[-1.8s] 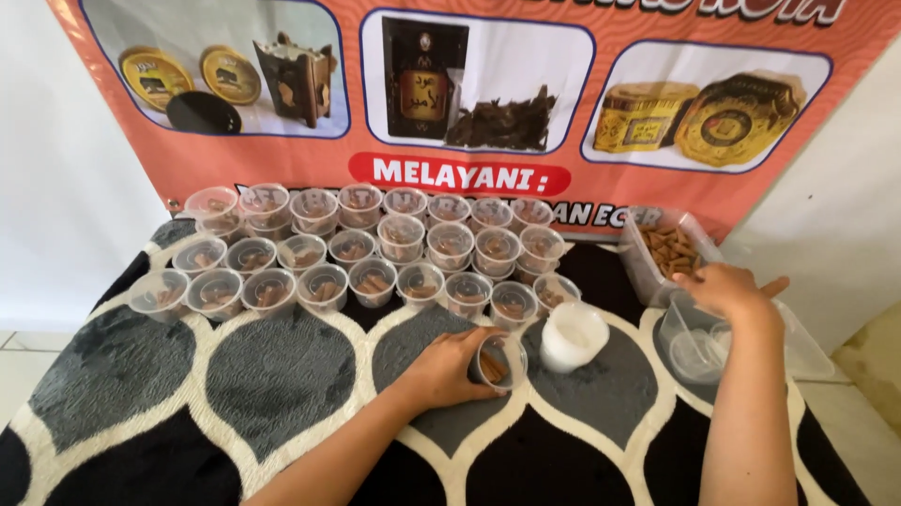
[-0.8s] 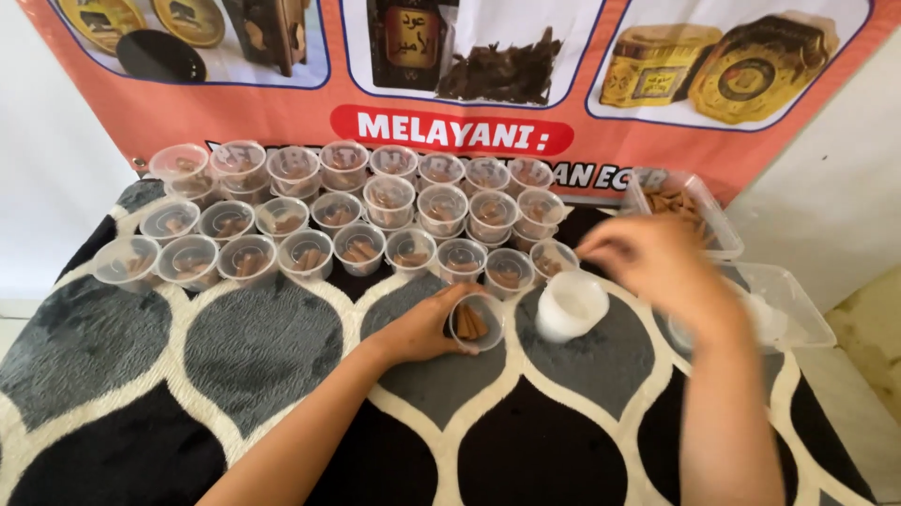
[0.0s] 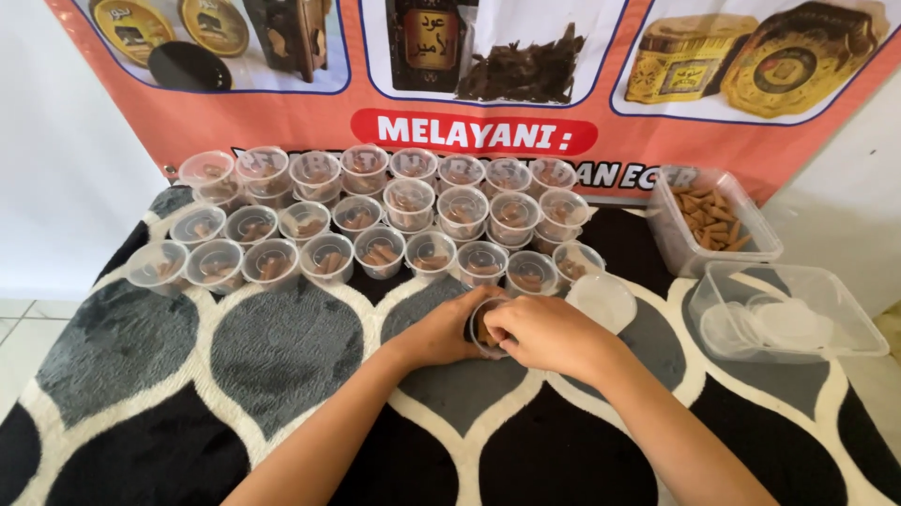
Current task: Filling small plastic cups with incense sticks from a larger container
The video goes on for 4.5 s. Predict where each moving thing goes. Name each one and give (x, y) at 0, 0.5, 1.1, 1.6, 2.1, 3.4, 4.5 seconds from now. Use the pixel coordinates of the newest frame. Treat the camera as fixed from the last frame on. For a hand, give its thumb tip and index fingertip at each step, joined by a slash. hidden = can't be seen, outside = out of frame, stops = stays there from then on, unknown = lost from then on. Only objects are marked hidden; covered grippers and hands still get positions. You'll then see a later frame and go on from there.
brown incense cone: hidden hidden hidden hidden (697, 243) (501, 326) (505, 334)
right hand: (506, 349)/(510, 351) (500, 355)/(505, 361) (526, 312)/(521, 313) (730, 232)/(723, 232) (699, 244)/(689, 238) (557, 326)/(540, 322) (738, 309)/(740, 293)

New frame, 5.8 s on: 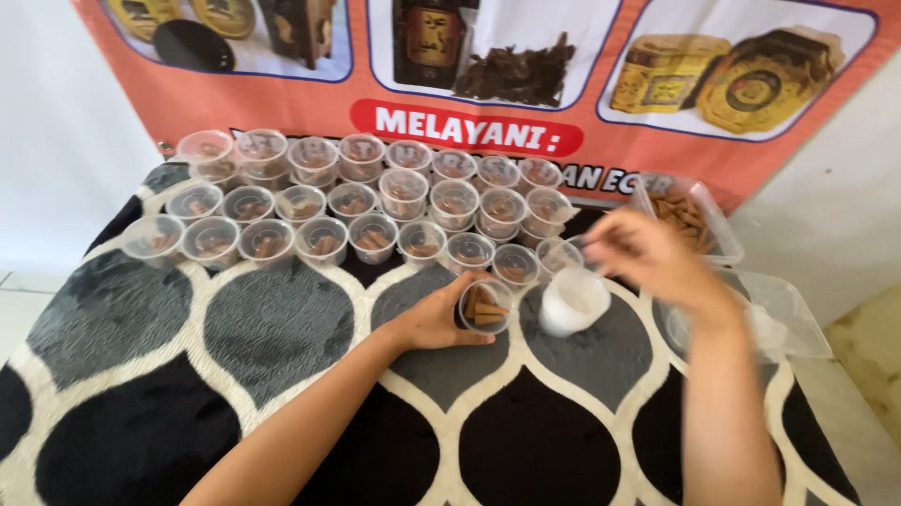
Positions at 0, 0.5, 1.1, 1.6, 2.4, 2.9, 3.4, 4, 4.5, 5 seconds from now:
small clear plastic cup: (486, 306) (475, 290) (473, 295) (472, 294) (471, 295) (472, 293) (489, 277) (473, 285) stops
round clear plastic lid: (566, 257) (479, 281) (474, 282) (471, 284) (470, 286) (471, 285) (490, 275) (473, 280) (475, 282) (480, 281)
left hand: (491, 342)/(497, 279) (495, 321)/(487, 260) (467, 266)/(492, 260) (472, 265)/(476, 263) (484, 271)/(480, 261) (487, 272)/(481, 263) (485, 274)/(463, 248) (481, 269)/(471, 246) (480, 268)/(469, 255) (486, 273)/(470, 243)
right hand: (594, 252)/(590, 242) (492, 254)/(486, 254) (495, 269)/(484, 261) (487, 272)/(476, 267) (484, 275)/(478, 273) (491, 277)/(481, 274) (515, 273)/(512, 257) (487, 281)/(488, 259) (486, 275)/(484, 266) (495, 277)/(495, 258)

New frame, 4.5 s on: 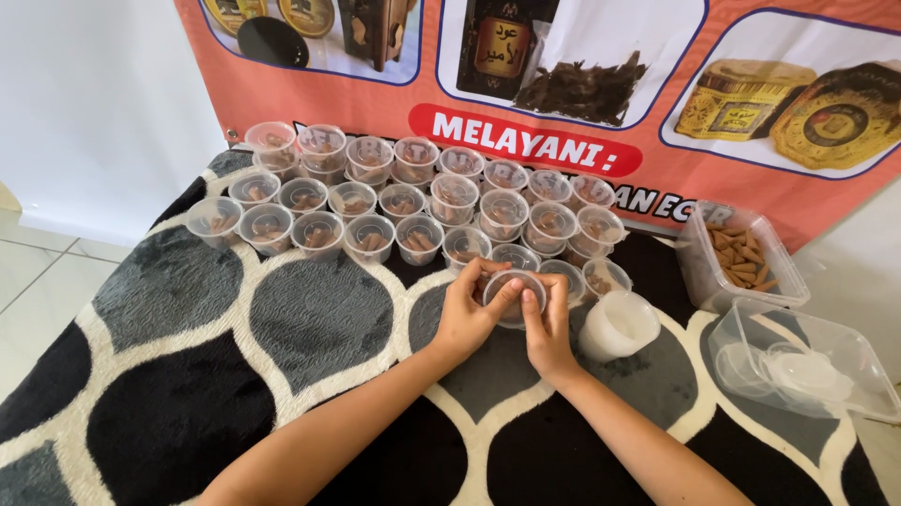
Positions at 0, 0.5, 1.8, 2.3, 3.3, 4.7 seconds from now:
small clear plastic cup: (514, 301) (518, 300) (518, 303) (520, 299) (511, 301) (533, 289)
round clear plastic lid: (514, 295) (519, 294) (520, 297) (521, 295) (511, 296) (534, 287)
right hand: (526, 289)/(524, 280) (535, 291)/(537, 272) (527, 291)/(525, 271) (533, 293)/(536, 269) (524, 295)/(532, 279) (546, 291)/(560, 265)

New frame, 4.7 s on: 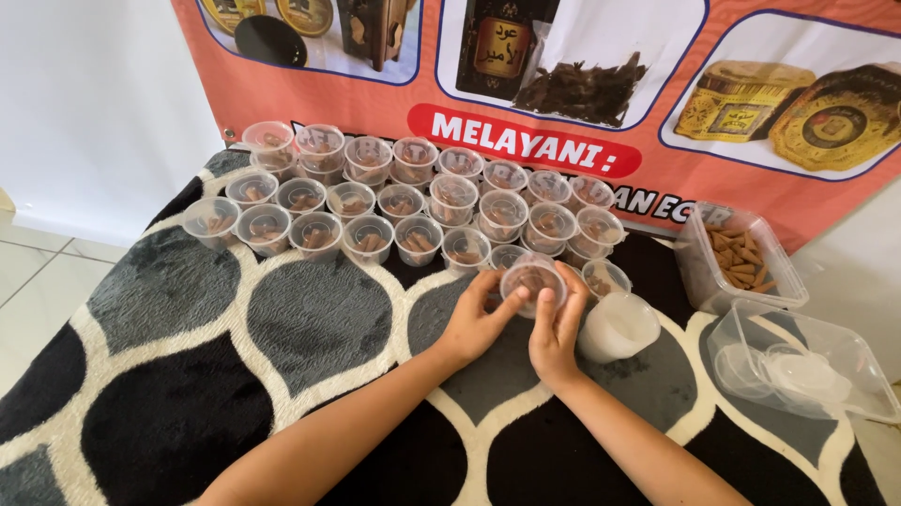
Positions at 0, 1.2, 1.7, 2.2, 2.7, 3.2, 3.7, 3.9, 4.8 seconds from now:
small clear plastic cup: (532, 290) (517, 305) (528, 298) (529, 295) (512, 301) (513, 301) (528, 292) (538, 288) (515, 301)
round clear plastic lid: (534, 288) (519, 299) (528, 295) (529, 292) (512, 294) (514, 294) (530, 288) (538, 285) (515, 295)
right hand: (546, 292)/(559, 266) (534, 292)/(529, 276) (551, 293)/(546, 262) (547, 293)/(548, 269) (521, 296)/(530, 278) (523, 295)/(524, 271) (541, 292)/(548, 267) (546, 289)/(560, 267) (527, 291)/(530, 275)

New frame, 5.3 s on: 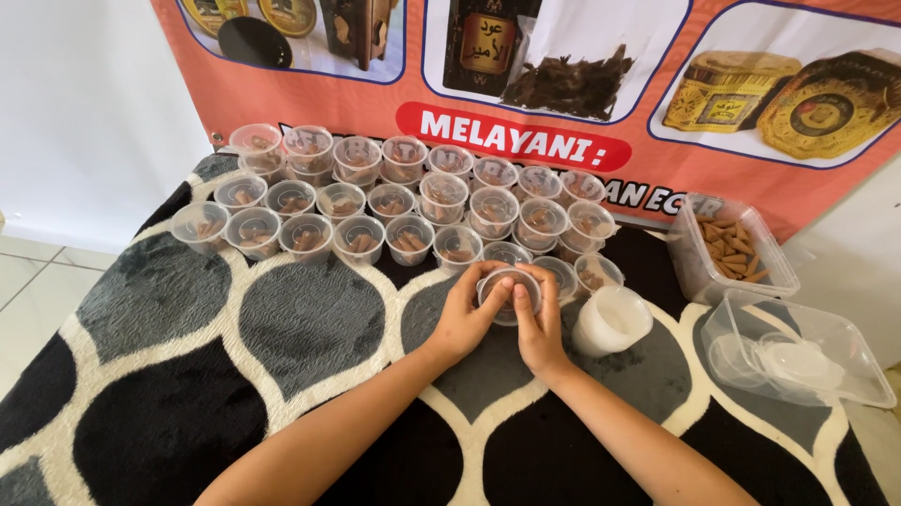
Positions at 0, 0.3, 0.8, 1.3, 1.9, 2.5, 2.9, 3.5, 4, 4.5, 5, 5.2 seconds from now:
small clear plastic cup: (508, 298) (516, 292) (519, 288) (503, 289) (507, 291) (534, 283) (517, 276) (505, 284) (506, 290) (503, 294) (502, 294) (517, 283)
round clear plastic lid: (508, 292) (517, 289) (519, 285) (503, 287) (507, 287) (534, 284) (517, 279) (505, 284) (506, 287) (503, 290) (502, 290) (518, 284)
left hand: (514, 281)/(511, 264) (519, 289)/(512, 274) (516, 287)/(508, 278) (508, 277)/(497, 266) (512, 281)/(498, 268) (527, 298)/(513, 279) (507, 279)/(501, 266) (503, 274)/(492, 260) (504, 276)/(494, 265) (507, 278)/(498, 265) (514, 281)/(505, 259) (519, 286)/(507, 267)
right hand: (518, 288)/(515, 267) (528, 288)/(531, 262) (534, 289)/(542, 256) (518, 289)/(527, 280) (516, 289)/(517, 265) (540, 285)/(550, 262) (524, 285)/(540, 266) (502, 295)/(518, 258) (519, 287)/(526, 268) (510, 292)/(513, 265) (510, 290)/(523, 272) (527, 285)/(543, 265)

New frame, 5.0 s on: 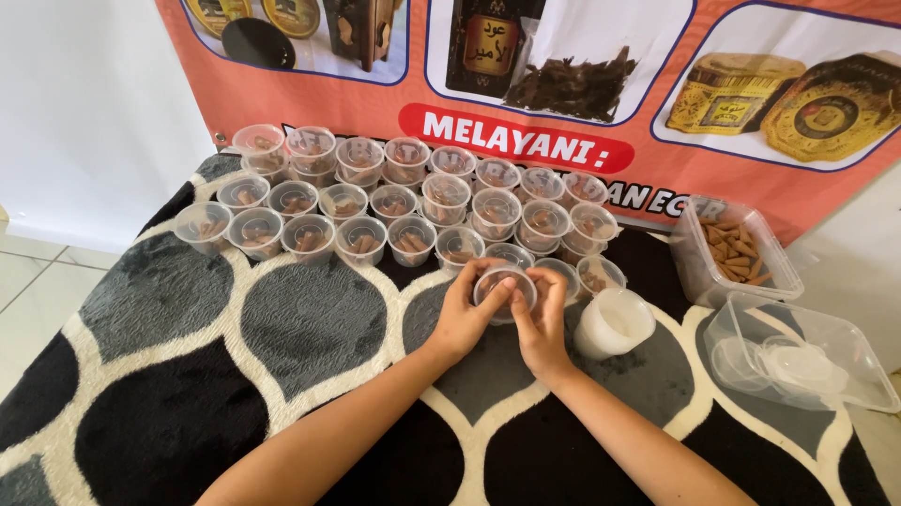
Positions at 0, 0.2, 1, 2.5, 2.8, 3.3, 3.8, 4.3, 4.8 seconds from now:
small clear plastic cup: (504, 295) (519, 284) (513, 277) (498, 295) (496, 295) (507, 297) (529, 285) (503, 278) (485, 281)
round clear plastic lid: (504, 291) (521, 285) (514, 279) (498, 290) (496, 290) (507, 293) (529, 286) (503, 280) (486, 278)
left hand: (517, 282)/(508, 260) (521, 287)/(509, 268) (507, 281)/(494, 265) (504, 281)/(500, 261) (506, 281)/(505, 266) (512, 288)/(504, 257) (520, 294)/(516, 271) (489, 270)/(488, 251) (497, 271)/(480, 244)
right hand: (512, 291)/(526, 273) (529, 286)/(545, 266) (520, 289)/(538, 271) (511, 292)/(502, 307) (511, 294)/(517, 299) (516, 297)/(519, 267) (550, 287)/(552, 266) (528, 291)/(525, 294) (501, 296)/(487, 316)

